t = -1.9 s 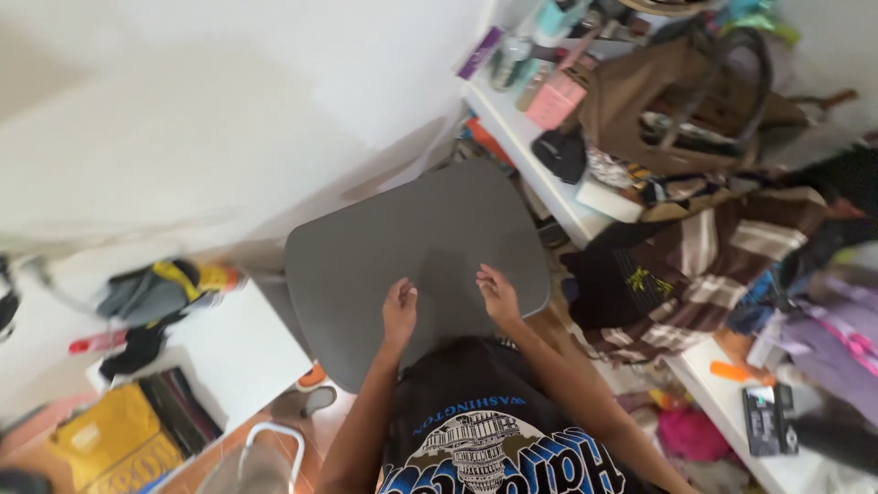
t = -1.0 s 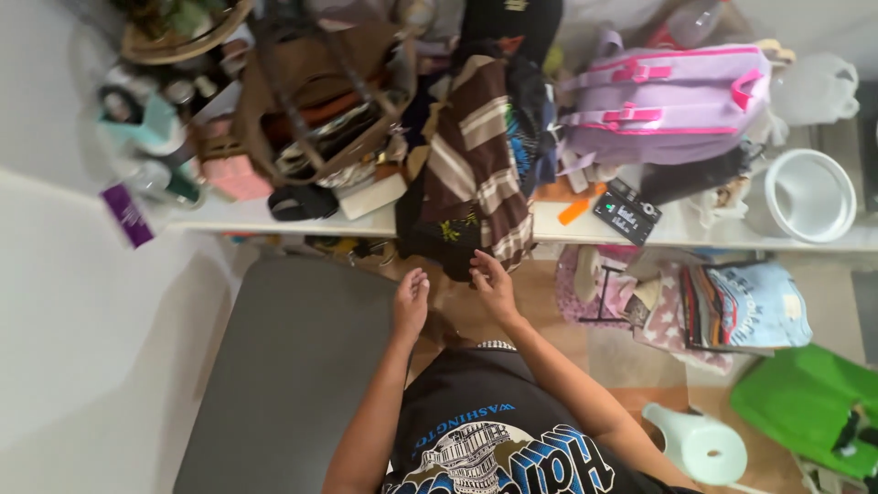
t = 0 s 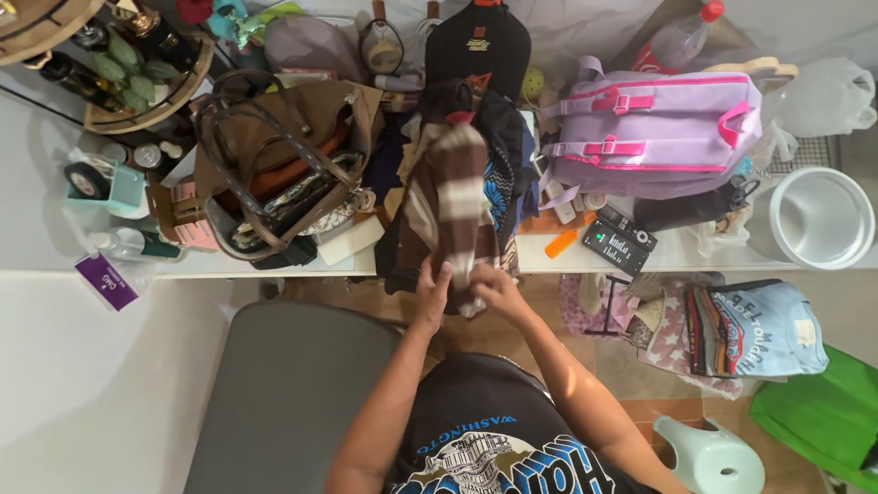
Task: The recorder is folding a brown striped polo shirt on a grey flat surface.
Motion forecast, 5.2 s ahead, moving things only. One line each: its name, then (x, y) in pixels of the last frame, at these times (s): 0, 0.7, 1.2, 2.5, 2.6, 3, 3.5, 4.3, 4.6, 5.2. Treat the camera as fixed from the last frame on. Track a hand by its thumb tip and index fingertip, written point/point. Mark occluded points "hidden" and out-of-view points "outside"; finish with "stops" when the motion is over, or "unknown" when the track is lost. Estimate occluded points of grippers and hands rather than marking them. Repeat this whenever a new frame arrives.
brown striped polo shirt: (453, 213) (391, 406) (357, 493) outside outside outside (307, 489) (315, 487) (313, 488) (303, 491)
left hand: (447, 264)/(440, 249) (421, 430)/(431, 412) outside outside outside outside outside outside outside outside
right hand: (476, 289)/(472, 285) (419, 377)/(389, 357) (398, 423)/(390, 404) (301, 423)/(280, 395) (301, 423)/(280, 396) (294, 417)/(273, 392) (275, 371)/(271, 331) (273, 387)/(257, 375) (297, 441)/(271, 409) (296, 413)/(277, 394)

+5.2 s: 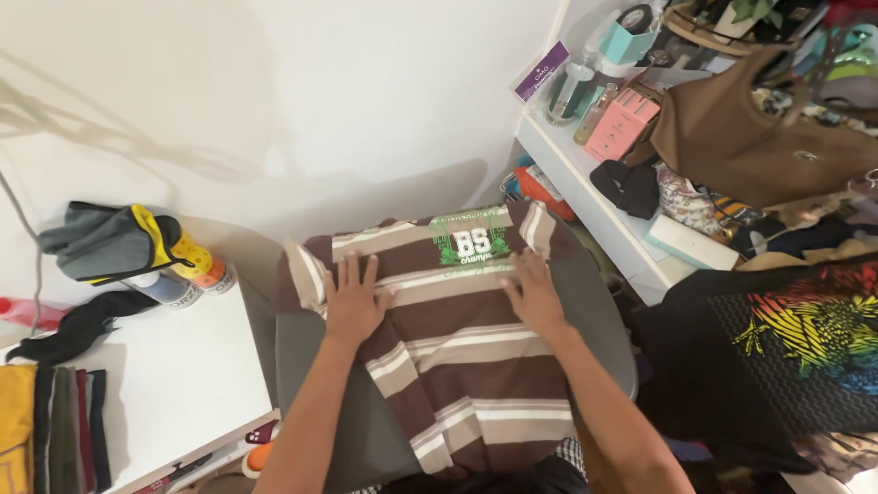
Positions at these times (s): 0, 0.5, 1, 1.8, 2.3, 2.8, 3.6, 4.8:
brown striped polo shirt: (446, 322) (445, 334) (450, 330) (444, 322) (448, 313) (449, 341) (442, 321) (445, 324)
left hand: (396, 295)/(376, 257) (345, 344)/(349, 342) (359, 355)/(359, 353) (347, 402)/(350, 387) (313, 381)/(323, 354) (336, 387)/(339, 373) (322, 357)/(314, 348) (308, 389)/(310, 379)
right hand: (504, 282)/(514, 254) (529, 302)/(523, 294) (545, 335)/(536, 314) (569, 359)/(560, 338) (596, 332)/(574, 310) (580, 366)/(571, 349) (570, 333)/(565, 321) (587, 345)/(576, 340)

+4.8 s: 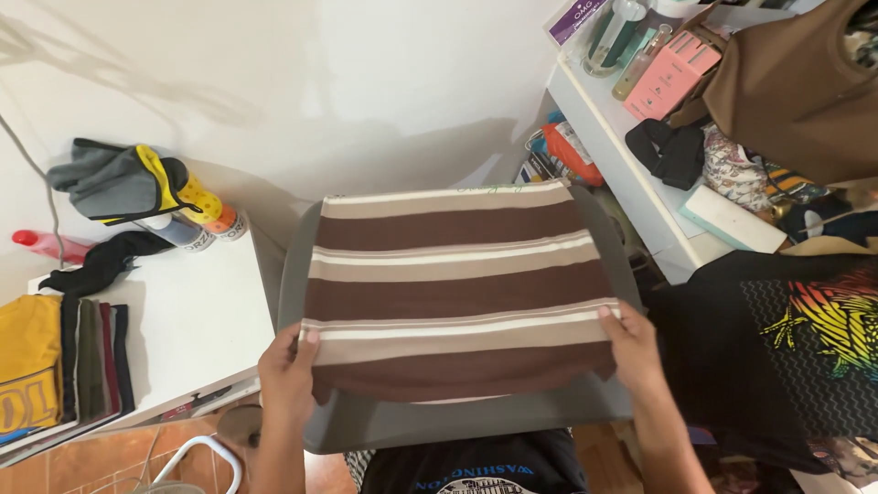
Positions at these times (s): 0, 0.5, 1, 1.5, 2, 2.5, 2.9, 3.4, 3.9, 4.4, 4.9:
brown striped polo shirt: (456, 281) (460, 275) (460, 254) (457, 260) (454, 258) (455, 291) (459, 288) (456, 306) stops
left hand: (315, 334)/(317, 326) (308, 320)/(313, 314) (318, 278)/(314, 278) (401, 285)/(386, 253) (426, 286)/(403, 248) (394, 343)/(361, 304) (449, 302)/(430, 262) (397, 344)/(362, 303) (397, 294)/(367, 255) (460, 356)/(430, 308) (393, 308)/(362, 272)
right hand: (601, 311)/(590, 307) (624, 290)/(614, 289) (606, 259)/(600, 257) (587, 279)/(598, 260) (460, 284)/(467, 245) (533, 324)/(548, 282) (480, 298)/(485, 256) (544, 327)/(564, 286) (525, 280)/(540, 241) (496, 342)/(503, 296) (533, 296)/(547, 258)

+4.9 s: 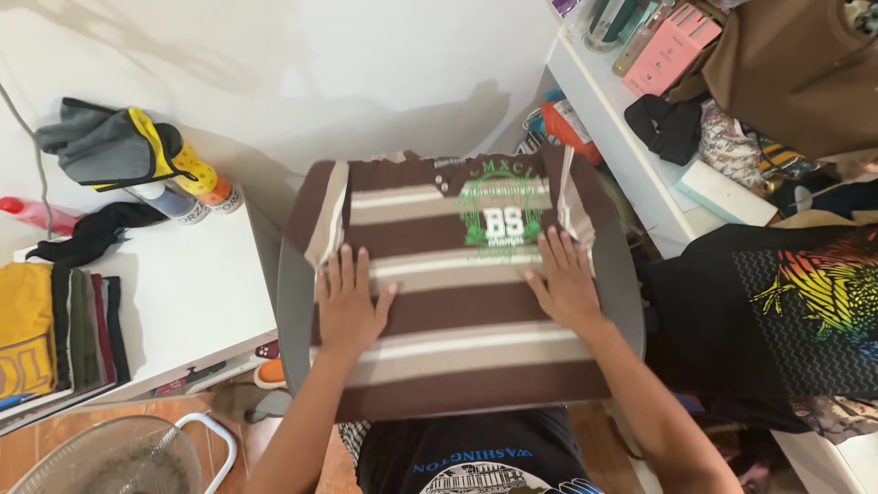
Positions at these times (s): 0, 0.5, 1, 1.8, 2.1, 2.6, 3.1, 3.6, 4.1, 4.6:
brown striped polo shirt: (456, 281) (454, 297) (453, 292) (456, 304) (455, 305) (455, 308) (454, 301) (454, 299) (455, 287) (450, 287)
left hand: (391, 286)/(360, 250) (457, 298)/(440, 256) (428, 255)/(401, 218) (401, 227)/(371, 197) (405, 222)/(372, 192) (394, 227)/(359, 198) (401, 233)/(373, 203) (432, 273)/(409, 237) (368, 260)/(346, 229) (402, 312)/(383, 271)
right hand: (530, 274)/(544, 236) (472, 301)/(470, 256) (478, 260)/(492, 214) (491, 228)/(515, 192) (482, 220)/(515, 185) (495, 221)/(526, 188) (489, 221)/(513, 185) (478, 269)/(493, 228) (533, 235)/(551, 200) (513, 289)/(528, 247)

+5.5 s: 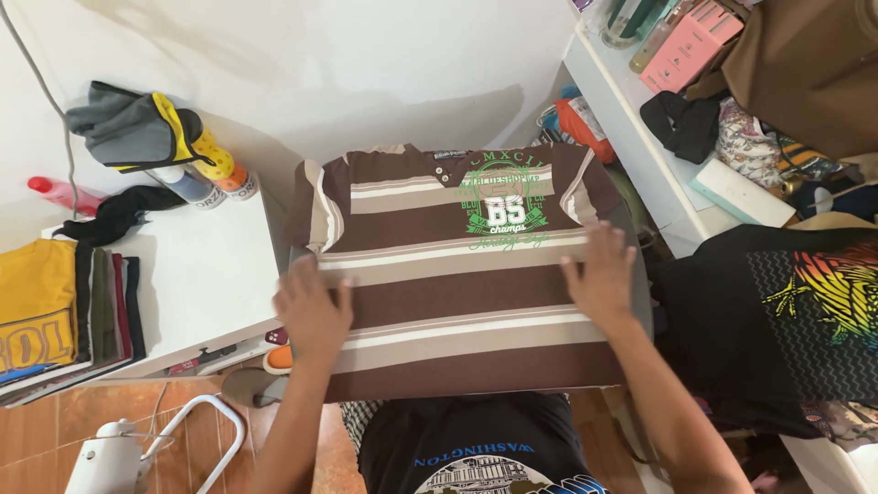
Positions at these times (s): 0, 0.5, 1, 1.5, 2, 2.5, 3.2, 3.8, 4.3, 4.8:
brown striped polo shirt: (461, 269) (464, 270) (468, 283) (462, 279) (463, 287) (462, 296) (460, 283) (457, 259) (459, 244) (462, 255)
left hand: (359, 283)/(329, 255) (307, 277)/(313, 274) (312, 267)/(322, 262) (293, 193)/(312, 189) (343, 281)/(341, 284) (291, 238)/(303, 235) (324, 271)/(325, 268) (326, 242)/(325, 235) (306, 235)/(312, 229) (329, 261)/(334, 263)
right hand: (565, 258)/(595, 225) (607, 246)/(597, 247) (615, 239)/(609, 236) (609, 174)/(604, 174) (584, 257)/(584, 258) (627, 210)/(622, 209) (596, 242)/(592, 237) (584, 226)/(587, 210) (618, 204)/(616, 194) (591, 234)/(587, 229)

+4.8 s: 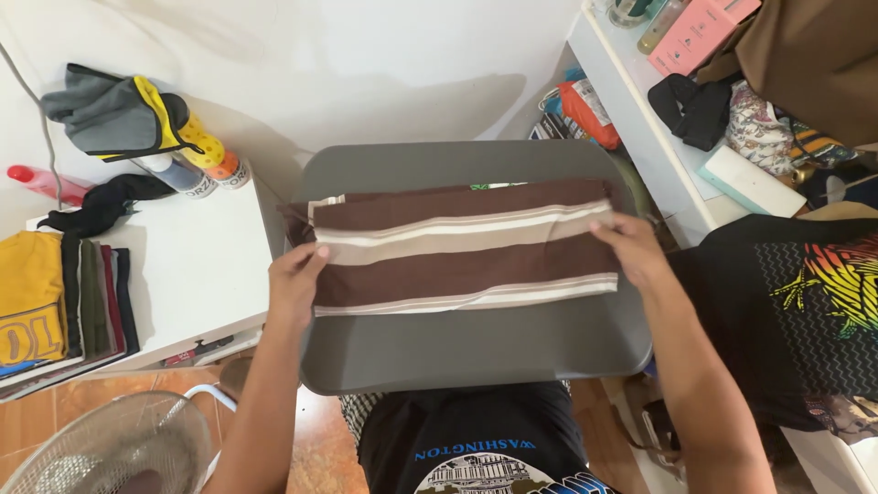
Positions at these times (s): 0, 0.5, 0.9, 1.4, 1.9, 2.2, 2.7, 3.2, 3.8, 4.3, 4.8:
brown striped polo shirt: (462, 247) (468, 259) (460, 255) (461, 137) (459, 200) (460, 204) (457, 213) (460, 229) (463, 253) (442, 267) (424, 176)
left hand: (328, 254)/(333, 256) (328, 258)/(339, 257) (330, 198)/(329, 196) (304, 173)/(310, 163) (293, 217)/(302, 219) (301, 217)/(311, 223) (304, 230)/(315, 236) (524, 310)/(509, 302) (431, 225)/(433, 203) (366, 265)/(355, 251) (330, 222)/(334, 183)
right hand: (593, 226)/(588, 221) (613, 232)/(603, 231) (579, 186)/(583, 189) (646, 139)/(632, 127) (626, 191)/(611, 190) (627, 193)/(616, 191) (612, 197)/(598, 199) (490, 179)/(478, 173) (522, 258)/(519, 235) (551, 254)/(548, 234) (593, 197)/(583, 167)

